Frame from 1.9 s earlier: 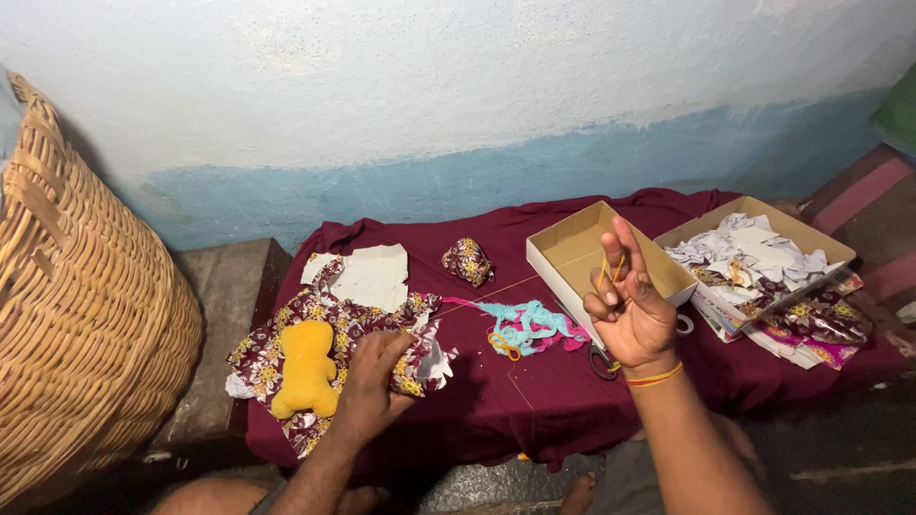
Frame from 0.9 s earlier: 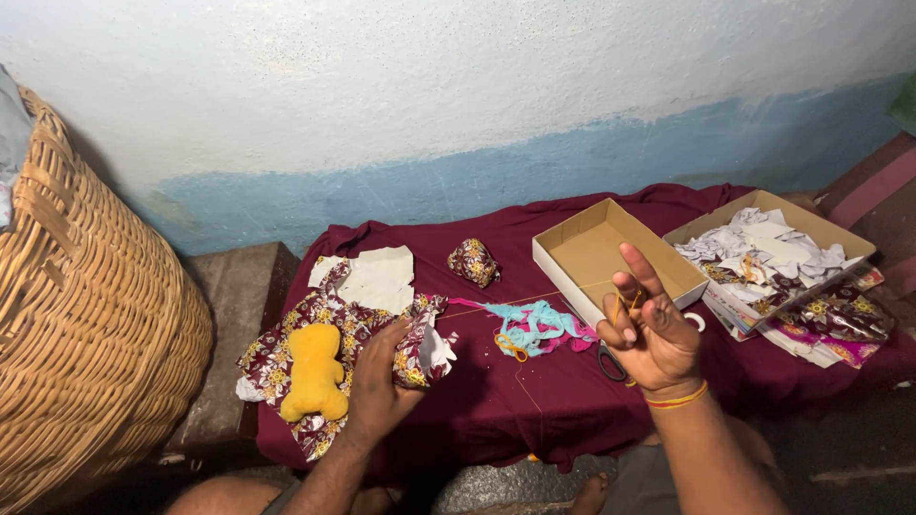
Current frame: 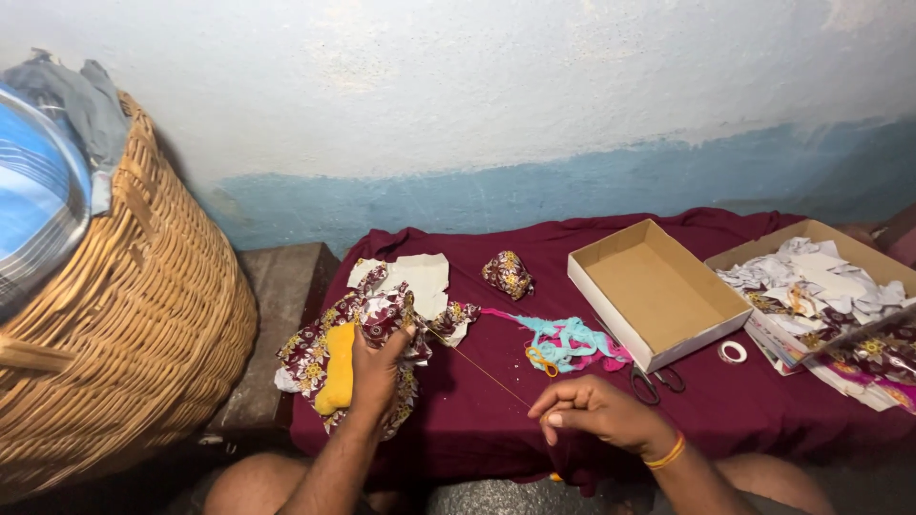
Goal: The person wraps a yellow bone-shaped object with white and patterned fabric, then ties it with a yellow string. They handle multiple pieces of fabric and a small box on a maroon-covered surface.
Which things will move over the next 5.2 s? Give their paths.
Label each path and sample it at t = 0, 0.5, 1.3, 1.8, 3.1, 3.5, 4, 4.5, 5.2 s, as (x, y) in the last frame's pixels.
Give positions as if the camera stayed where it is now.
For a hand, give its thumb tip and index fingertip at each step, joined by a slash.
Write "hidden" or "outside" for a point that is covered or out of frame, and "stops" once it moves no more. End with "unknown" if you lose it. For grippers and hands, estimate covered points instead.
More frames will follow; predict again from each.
patterned wrapped bundle: (386, 315) (399, 329) (482, 373) (514, 399) (506, 382) (497, 367) (456, 342) (456, 347) (470, 358)
yellow string: (501, 383) (463, 388) (496, 369) (518, 357) (556, 344) (540, 393) (488, 390) (482, 404) hidden
left hand: (410, 329)/(389, 303) (402, 325)/(391, 314) (483, 377)/(492, 376) (522, 431)/(506, 364) (520, 412)/(505, 359) (512, 388)/(472, 341) (471, 351)/(449, 315) (462, 345)/(436, 312) (474, 348)/(439, 344)
right hand: (549, 420)/(532, 419) (496, 416)/(485, 424) (500, 380)/(494, 368) (524, 335)/(510, 328) (575, 350)/(542, 323) (564, 401)/(527, 381) (529, 428)/(498, 415) (504, 413)/(478, 402) (503, 414)/(478, 407)

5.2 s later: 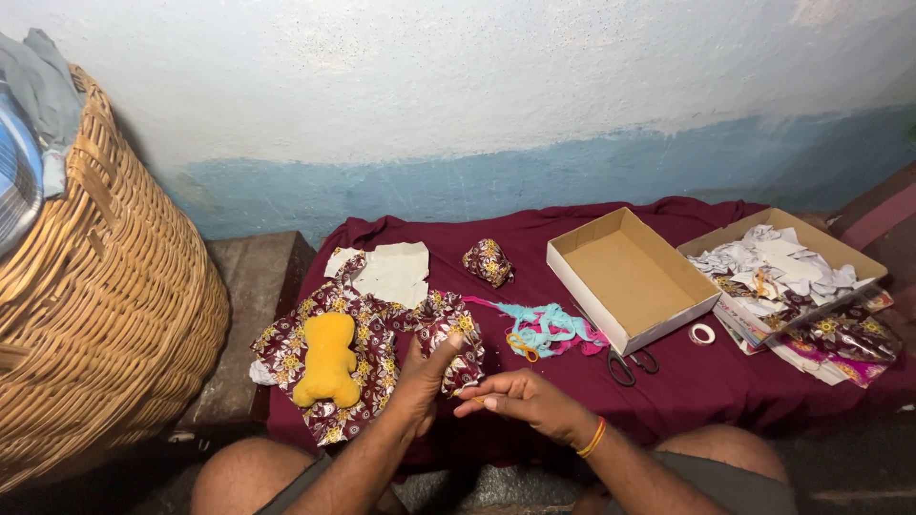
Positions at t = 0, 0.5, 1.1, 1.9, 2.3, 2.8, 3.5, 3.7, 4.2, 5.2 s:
patterned wrapped bundle: (452, 348) (456, 345) (461, 368) (501, 395) (473, 361) (474, 355) (466, 353) (461, 349) (461, 357) (494, 397)
yellow string: hidden hidden (528, 341) (506, 352) hidden hidden hidden hidden hidden (507, 359)
left hand: (457, 338)/(421, 335) (449, 337)/(469, 336) (449, 362)/(475, 357) (508, 426)/(494, 360) (482, 395)/(472, 331) (489, 381)/(462, 325) (478, 375)/(450, 322) (475, 372)/(452, 315) (471, 385)/(454, 324) (494, 431)/(505, 366)
right hand: (487, 403)/(462, 396) (502, 372)/(495, 368) (538, 342)/(528, 333) (522, 324)/(509, 317) (498, 369)/(484, 366) (489, 379)/(489, 377) (483, 391)/(482, 392) (476, 404)/(475, 410) (484, 405)/(472, 390) (508, 347)/(501, 337)

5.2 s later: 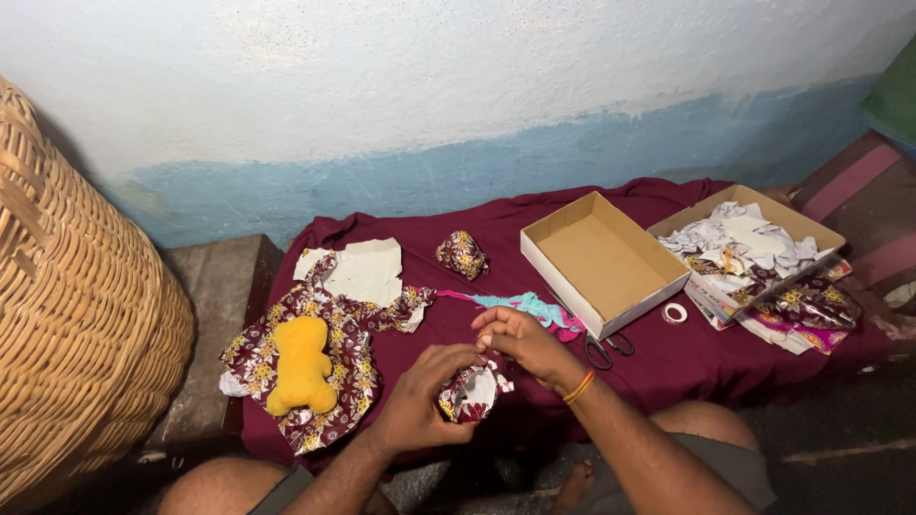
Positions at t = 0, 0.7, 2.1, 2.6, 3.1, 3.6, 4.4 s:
patterned wrapped bundle: (469, 391) (473, 390) (459, 366) (443, 348) (443, 356) (442, 362) (430, 344)
yellow string: (482, 351) (487, 336) (517, 368) (485, 402) (469, 414) (456, 413) (465, 401)
left hand: (471, 425)/(479, 359) (471, 425)/(482, 360) (467, 392)/(457, 335) (462, 371)/(430, 311) (461, 378)/(430, 323) (450, 359)/(429, 338) (419, 346)/(402, 328)
right hand: (483, 339)/(476, 328) (491, 338)/(479, 326) (525, 343)/(510, 329) (490, 402)/(473, 384) (472, 391)/(467, 388) (466, 396)/(467, 396) (467, 389)/(466, 392)

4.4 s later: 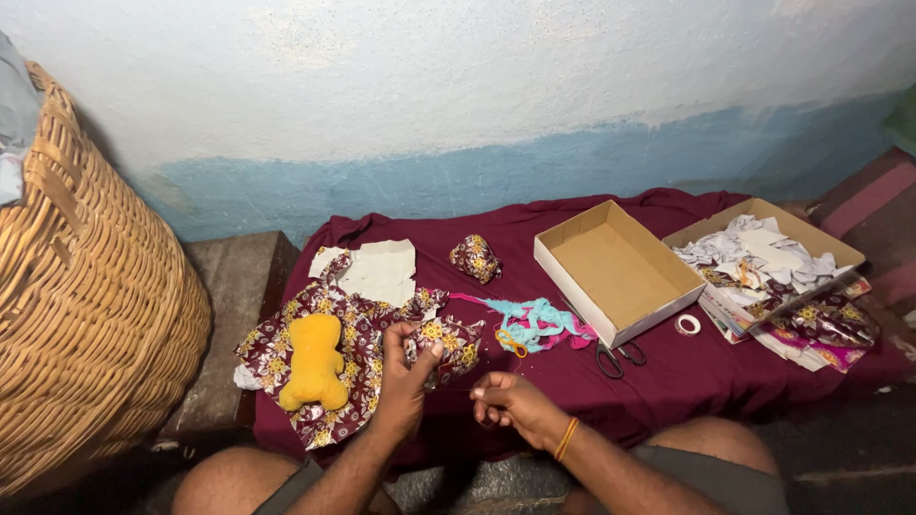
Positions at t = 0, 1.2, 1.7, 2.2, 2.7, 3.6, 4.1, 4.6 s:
patterned wrapped bundle: (445, 348) (475, 371) (473, 364) (483, 354) (471, 361) (478, 354) (481, 348) (475, 341)
yellow string: (477, 406) (493, 362) hidden hidden hidden hidden hidden hidden
left hand: (435, 349)/(418, 330) (487, 393)/(466, 350) (489, 386)/(465, 342) (477, 387)/(472, 347) (484, 383)/(461, 344) (452, 343)/(437, 316) (465, 385)/(470, 332) (470, 362)/(453, 314)
right hand: (479, 394)/(478, 397) (503, 356)/(502, 361) (480, 374)/(482, 378) (473, 392)/(481, 396) (487, 402)/(478, 396) (475, 392)/(481, 322) (477, 378)/(480, 317) (486, 369)/(479, 316)

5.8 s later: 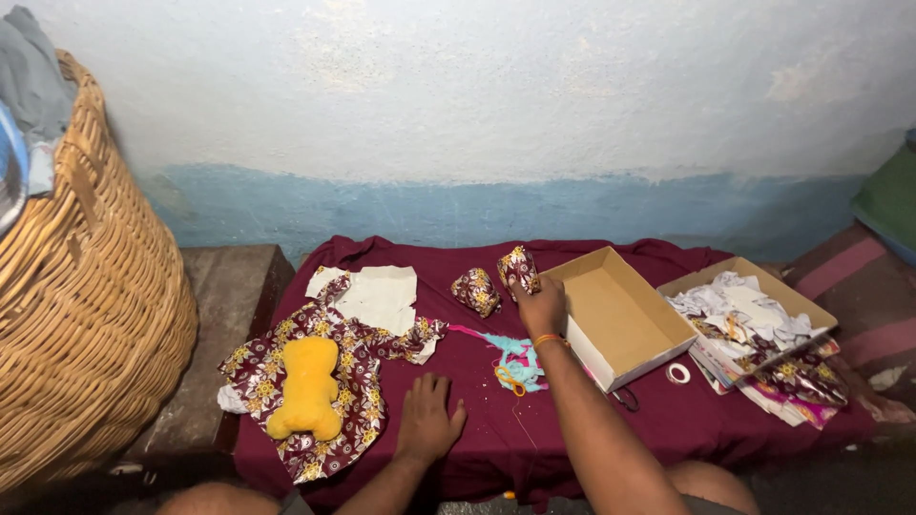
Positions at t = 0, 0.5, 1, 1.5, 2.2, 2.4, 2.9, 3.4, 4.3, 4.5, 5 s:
yellow bone-shaped plush: (306, 388) (306, 388) (306, 388) (306, 388) (306, 388) (306, 388) (310, 375) (405, 382) (481, 399) stops
maroon floral wrapping sheet with white backing: (306, 386) (306, 386) (306, 386) (306, 386) (306, 386) (306, 386) (306, 386) (306, 386) (292, 347) (287, 321) (308, 317)
left hand: (459, 406)/(443, 383) (457, 407)/(440, 383) (458, 405)/(440, 381) (458, 402)/(451, 390) (442, 418)/(433, 387) (376, 429)/(350, 384) (338, 403)/(278, 376) (415, 415)/(376, 369) (295, 393)/(295, 378) (269, 371)/(261, 351) (271, 349)/(274, 337)
right hand: (510, 280)/(532, 279) (503, 283)/(525, 287) (452, 324)/(456, 319) (410, 398)/(410, 387) (486, 415)/(490, 414) (482, 415)/(487, 413) (471, 420)/(475, 417) (462, 414)/(452, 410) (472, 396)/(471, 384) (469, 399)/(471, 384) (466, 402)/(471, 383)

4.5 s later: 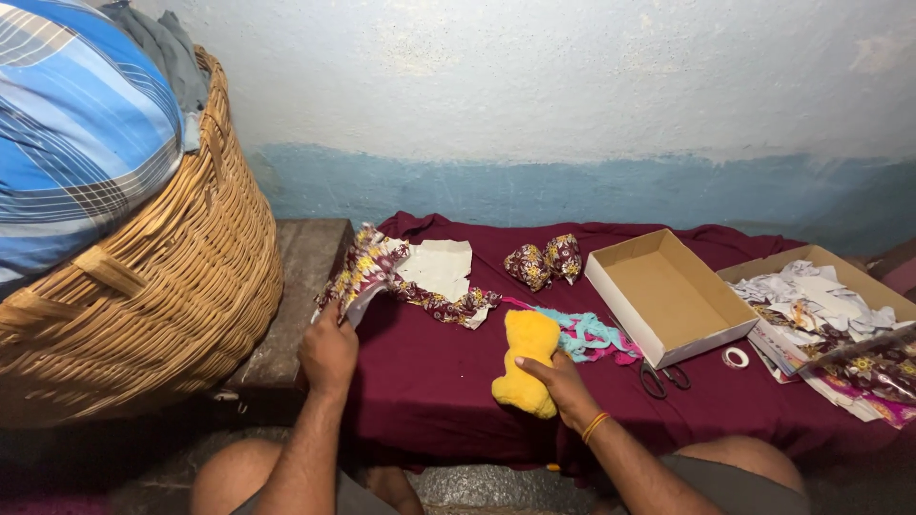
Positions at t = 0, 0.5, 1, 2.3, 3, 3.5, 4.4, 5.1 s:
yellow bone-shaped plush: (528, 363) (525, 364) (529, 361) (530, 361) (595, 336) (583, 344) stops
maroon floral wrapping sheet with white backing: (361, 275) (379, 271) (420, 314) (419, 316) (419, 316) (419, 316) (392, 305) (392, 305)
white cloth piece: hidden (383, 262) (423, 305) (398, 286) (517, 305) (534, 342) (535, 349) (515, 353)
left hand: (342, 318)/(336, 301) (345, 299)/(348, 290) (383, 344)/(334, 331) (359, 313)/(351, 311) (470, 352)/(466, 333) (529, 400)/(525, 356) (412, 344)/(412, 322) (493, 351)/(484, 346)
right hand: (519, 359)/(521, 348) (516, 362)/(521, 347) (519, 360)/(522, 347) (520, 359)/(525, 349) (614, 328)/(577, 313) (590, 337)/(568, 335) (592, 335)/(573, 333) (597, 337)/(565, 324)

